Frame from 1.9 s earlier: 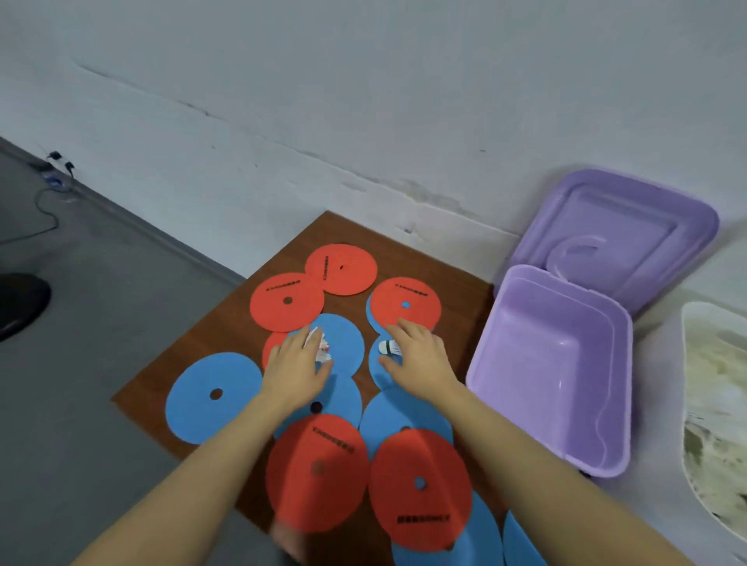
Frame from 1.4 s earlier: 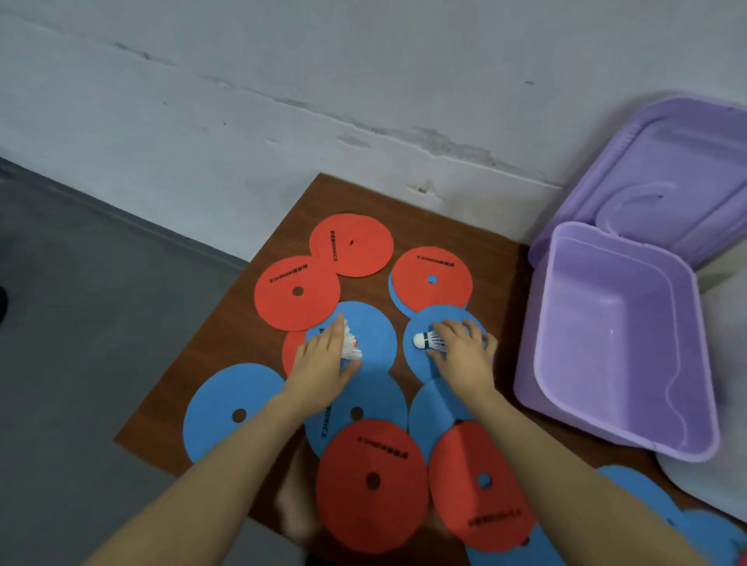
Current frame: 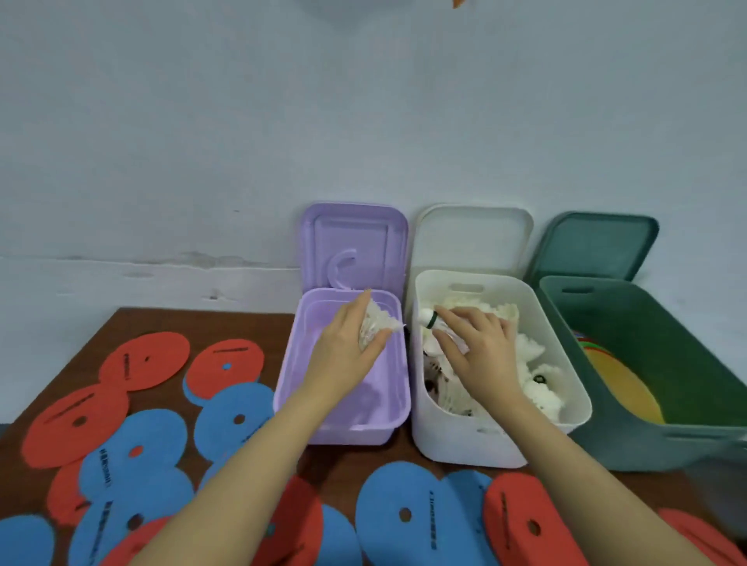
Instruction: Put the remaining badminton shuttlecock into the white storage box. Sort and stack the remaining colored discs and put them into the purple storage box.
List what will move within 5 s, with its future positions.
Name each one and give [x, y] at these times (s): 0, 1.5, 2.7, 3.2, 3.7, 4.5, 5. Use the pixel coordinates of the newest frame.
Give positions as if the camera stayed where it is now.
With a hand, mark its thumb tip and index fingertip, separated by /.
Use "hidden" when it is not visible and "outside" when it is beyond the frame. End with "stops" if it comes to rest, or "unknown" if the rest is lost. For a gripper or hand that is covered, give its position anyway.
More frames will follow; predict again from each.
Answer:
white feather shuttlecock with black band: [439, 322] [495, 313] stops
red flat disc: [702, 539] [702, 539] [702, 539] outside outside outside outside
red flat disc: [532, 526] [532, 526] [532, 526] [532, 526] [532, 526] [528, 503] hidden
left hand: [389, 328]/[366, 289] [484, 320]/[469, 290] [674, 562]/[631, 522] outside/[662, 521] outside/[683, 525] [545, 544]/[497, 490] outside/[558, 540]
right hand: [440, 329]/[438, 311] [527, 328]/[517, 314] [678, 537]/[660, 494] [693, 557]/[674, 508] [708, 543]/[696, 529] outside/[628, 528] outside/[624, 532]

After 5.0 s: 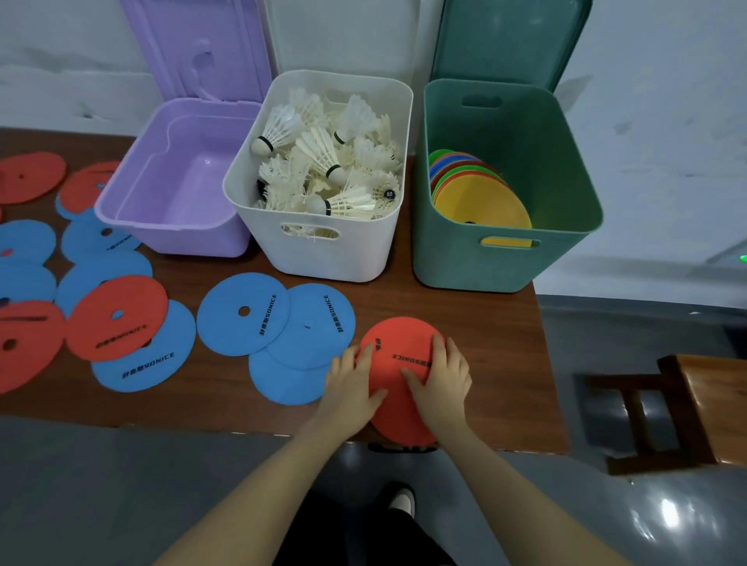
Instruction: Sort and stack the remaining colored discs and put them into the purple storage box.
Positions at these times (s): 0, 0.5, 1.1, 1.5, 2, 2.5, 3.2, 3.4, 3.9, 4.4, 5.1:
red flat disc: [403, 379] [407, 380] [420, 378] [409, 365] [322, 340] [283, 335] [307, 351] [308, 352] [307, 349] [311, 357] [307, 367]
blue flat disc: [243, 313] [243, 313] [243, 313] [243, 313] [243, 313] [241, 290] [280, 303] hidden hidden hidden hidden
blue flat disc: [310, 326] [310, 326] [310, 326] [310, 326] [310, 326] [328, 302] [313, 294] hidden hidden hidden hidden
blue flat disc: [287, 380] [287, 380] [287, 380] [287, 380] [287, 380] [290, 391] [273, 396] hidden hidden hidden hidden
left hand: [387, 382]/[369, 334] [391, 382]/[371, 335] [409, 376]/[379, 321] [390, 365]/[360, 311] [299, 334]/[277, 289] [252, 323]/[225, 287] [281, 357]/[264, 312] [293, 386]/[264, 320] [297, 402]/[271, 333] [294, 407]/[271, 344] [286, 378]/[257, 338]
right hand: [404, 365]/[438, 333] [417, 365]/[440, 329] [435, 361]/[448, 321] [427, 342]/[434, 309] [349, 320]/[352, 289] [299, 326]/[336, 299] [300, 343]/[339, 301] [297, 342]/[341, 298] [302, 337]/[324, 290] [308, 352]/[331, 309] [316, 352]/[332, 314]

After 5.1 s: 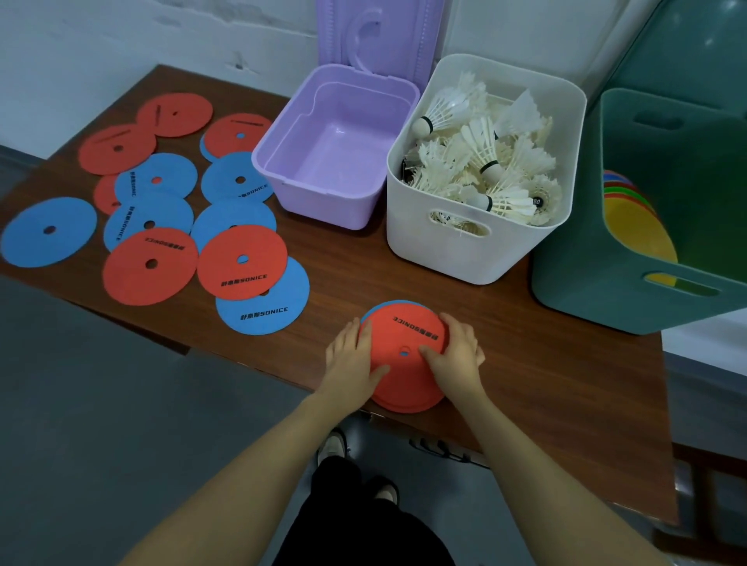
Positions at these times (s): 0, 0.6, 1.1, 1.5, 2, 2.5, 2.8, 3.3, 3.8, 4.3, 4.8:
red flat disc: [405, 355] [404, 367] [405, 368] [354, 294] [317, 134] [344, 189] [329, 183] stops
red flat disc: [242, 261] [242, 261] [242, 261] [242, 261] [242, 261] [242, 261] [242, 261] [242, 261] [248, 264] [265, 291] [264, 303]
blue flat disc: [268, 303] [268, 303] [268, 303] [268, 303] [268, 303] [268, 303] [268, 303] [268, 303] [254, 308] [248, 331] [264, 254]
left hand: [388, 360]/[366, 315] [395, 366]/[360, 313] [395, 368]/[368, 306] [334, 291]/[297, 224] [287, 104]/[260, 23] [321, 141]/[327, 90] [282, 109]/[287, 83] [215, 211]/[209, 182] [233, 270]/[224, 236] [241, 279]/[235, 246] [245, 307]/[239, 258]
right hand: [421, 343]/[442, 310] [424, 355]/[441, 322] [422, 354]/[438, 316] [370, 275]/[375, 239] [323, 94]/[323, 47] [348, 154]/[360, 129] [321, 134]/[329, 117] [255, 211]/[261, 203] [272, 283]/[301, 258] [273, 306]/[302, 273] [269, 304]/[304, 269]

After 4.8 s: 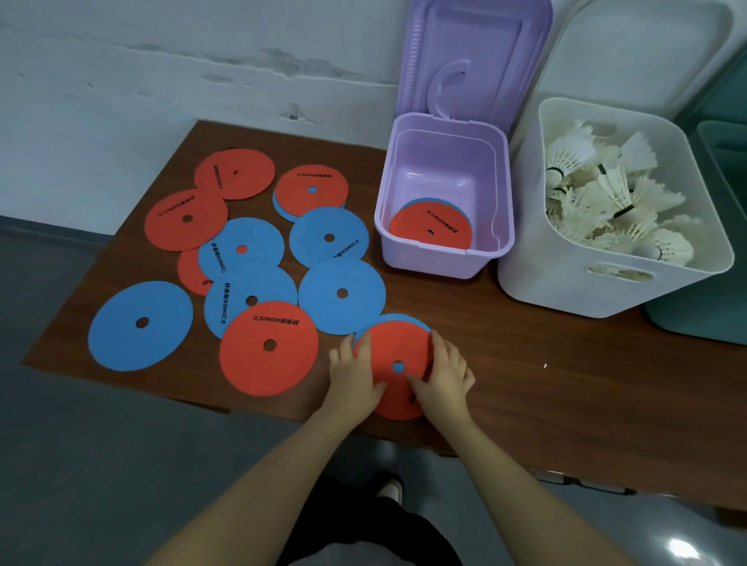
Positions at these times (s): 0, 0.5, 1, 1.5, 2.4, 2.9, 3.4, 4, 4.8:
red flat disc: [398, 369] [413, 386] [353, 321] [348, 309] [403, 324] [333, 347] [314, 362] [314, 370] [331, 306]
blue flat disc: [394, 319] [413, 333] hidden hidden hidden hidden hidden hidden hidden
blue flat disc: [342, 294] [342, 294] [342, 294] [339, 260] [408, 270] hidden hidden hidden hidden
left hand: [387, 378]/[367, 326] [403, 388]/[376, 330] [336, 316]/[309, 267] [329, 307]/[313, 267] [379, 314]/[369, 267] [313, 336]/[284, 301] [299, 356]/[262, 327] [303, 369]/[258, 329] [314, 304]/[273, 259]
right hand: [409, 371]/[435, 328] [434, 370]/[442, 339] [379, 299]/[382, 271] [352, 302]/[380, 276] [428, 319]/[443, 293] [363, 334]/[362, 307] [323, 351]/[331, 309] [317, 350]/[324, 303] [347, 290]/[346, 247]

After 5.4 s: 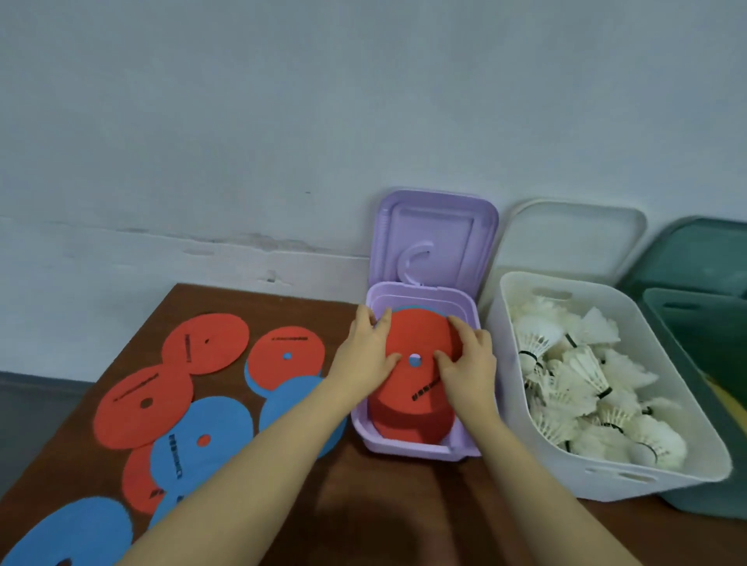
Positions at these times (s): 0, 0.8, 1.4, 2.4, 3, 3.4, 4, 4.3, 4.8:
red flat disc: [416, 361] [415, 400] stops
blue flat disc: [165, 510] [165, 510] [188, 531] outside outside outside [184, 438] [184, 441] [167, 476]
red flat disc: [138, 481] [138, 481] [138, 481] [138, 481] [138, 481] [138, 481] [138, 481] [152, 502] hidden
left hand: [400, 354]/[388, 304] [298, 438]/[292, 409] [176, 521]/[173, 472] outside/[4, 521] outside/[8, 542] outside/[18, 511] [169, 431]/[159, 385] [151, 467]/[124, 421] [139, 505]/[127, 454]
right hand: [438, 354]/[449, 318] [341, 417]/[338, 397] [220, 505]/[264, 455] [96, 527]/[110, 487] [92, 549]/[109, 492] [110, 532]/[108, 495] [220, 423]/[236, 395] [184, 422]/[219, 385] [171, 470]/[209, 415]

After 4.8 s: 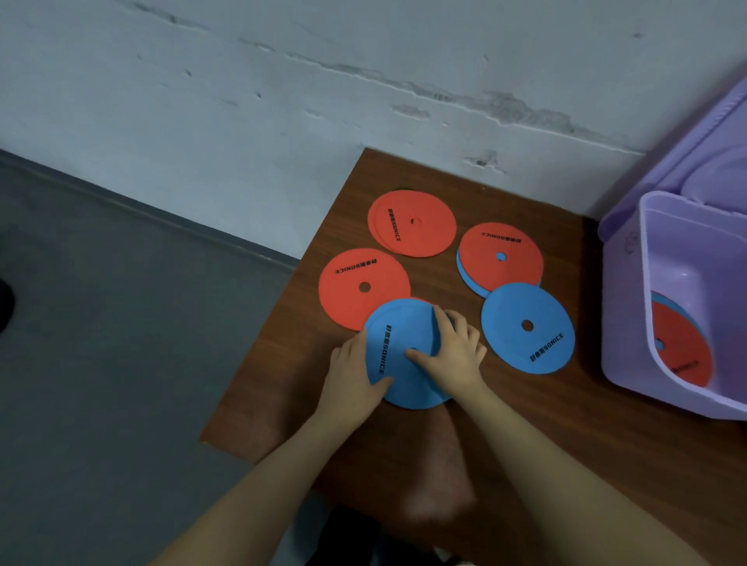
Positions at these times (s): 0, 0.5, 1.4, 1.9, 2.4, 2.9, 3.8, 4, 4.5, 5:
blue flat disc: [409, 352] [416, 376] [420, 361] [422, 364] [422, 364] [422, 313] [438, 337] [439, 342] [447, 335] [687, 230]
red flat disc: hidden hidden hidden hidden hidden [417, 308] [432, 328] [435, 333] [443, 325] [733, 213]
red flat disc: [364, 287] [364, 287] [373, 291] [369, 284] [381, 281] [416, 365] [421, 390] [422, 395] [429, 392] [653, 297]
left hand: [390, 372]/[372, 323] [394, 379]/[372, 333] [380, 300]/[351, 256] [355, 284]/[341, 238] [369, 270]/[348, 222] [405, 363]/[391, 314] [412, 371]/[400, 322] [415, 376]/[400, 315] [416, 378]/[410, 317] [630, 280]/[647, 206]
right hand: [406, 346]/[435, 302] [423, 368]/[447, 330] [424, 319]/[437, 292] [406, 283]/[416, 254] [428, 267]/[427, 245] [446, 370]/[466, 337] [457, 368]/[468, 337] [458, 374]/[469, 350] [465, 367]/[471, 340] [718, 276]/[742, 244]

